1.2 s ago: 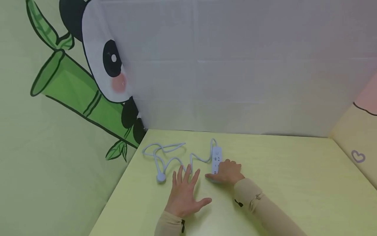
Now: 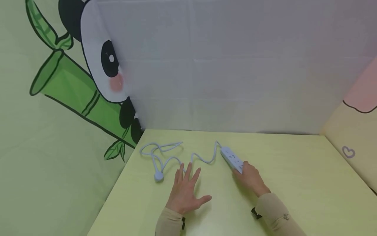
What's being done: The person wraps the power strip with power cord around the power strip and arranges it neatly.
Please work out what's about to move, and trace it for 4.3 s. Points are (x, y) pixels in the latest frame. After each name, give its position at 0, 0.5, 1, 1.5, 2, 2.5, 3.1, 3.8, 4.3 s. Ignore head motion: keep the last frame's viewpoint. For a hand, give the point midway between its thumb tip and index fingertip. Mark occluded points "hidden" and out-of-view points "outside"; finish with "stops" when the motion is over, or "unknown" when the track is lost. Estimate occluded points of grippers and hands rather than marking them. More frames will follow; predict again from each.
white power strip with cord: (234, 161) (246, 157) (255, 159) (259, 163) (260, 166) (258, 166) (258, 165) (257, 171) (256, 177)
left hand: (199, 182) (201, 177) (202, 172) (208, 162) (210, 160) (207, 167) (209, 168) (208, 166) (209, 165)
right hand: (233, 168) (246, 165) (254, 166) (257, 170) (259, 175) (258, 174) (258, 174) (256, 178) (255, 184)

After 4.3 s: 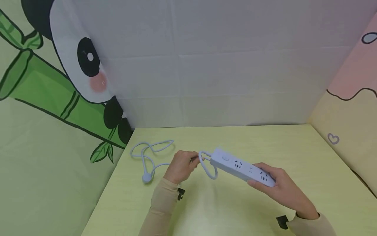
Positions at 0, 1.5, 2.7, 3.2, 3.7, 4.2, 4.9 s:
white power strip with cord: (243, 168) (233, 176) (235, 166) (234, 162) (236, 157) (235, 154) (240, 153)
left hand: (197, 160) (199, 154) (207, 157) (209, 158) (210, 165) (207, 171) (207, 173)
right hand: (243, 175) (232, 183) (235, 171) (235, 168) (237, 165) (237, 161) (242, 160)

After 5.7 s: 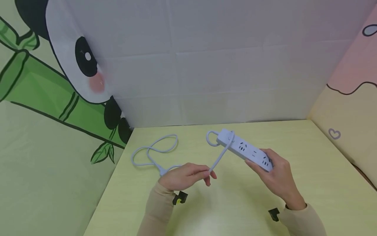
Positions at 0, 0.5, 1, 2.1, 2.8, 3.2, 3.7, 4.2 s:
white power strip with cord: (244, 150) (244, 152) (243, 154) (241, 161) (245, 165) (246, 165) (245, 171) (239, 182)
left hand: (207, 175) (205, 177) (202, 178) (201, 173) (202, 172) (202, 170) (203, 165) (205, 166)
right hand: (246, 158) (245, 160) (244, 161) (242, 166) (245, 169) (246, 169) (245, 175) (239, 185)

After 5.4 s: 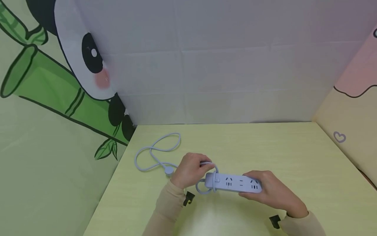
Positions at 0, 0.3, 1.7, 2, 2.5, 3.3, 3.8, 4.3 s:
white power strip with cord: (233, 183) (234, 179) (234, 162) (235, 161) (237, 159) (238, 158) (239, 155) (243, 153)
left hand: (208, 166) (212, 163) (211, 159) (211, 162) (213, 169) (215, 170) (215, 172) (218, 173)
right hand: (234, 188) (235, 183) (236, 166) (236, 166) (239, 164) (239, 163) (240, 161) (243, 159)

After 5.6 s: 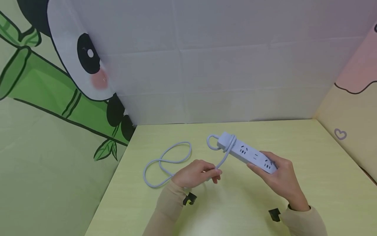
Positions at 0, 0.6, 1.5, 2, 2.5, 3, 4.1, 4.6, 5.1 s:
white power strip with cord: (247, 153) (246, 155) (248, 154) (249, 154) (253, 155) (253, 158) (248, 175) (241, 173) (240, 173)
left hand: (215, 176) (209, 177) (206, 176) (207, 174) (206, 171) (206, 168) (203, 158) (202, 154) (206, 153)
right hand: (247, 160) (246, 162) (248, 160) (249, 161) (254, 160) (254, 163) (247, 179) (242, 176) (241, 177)

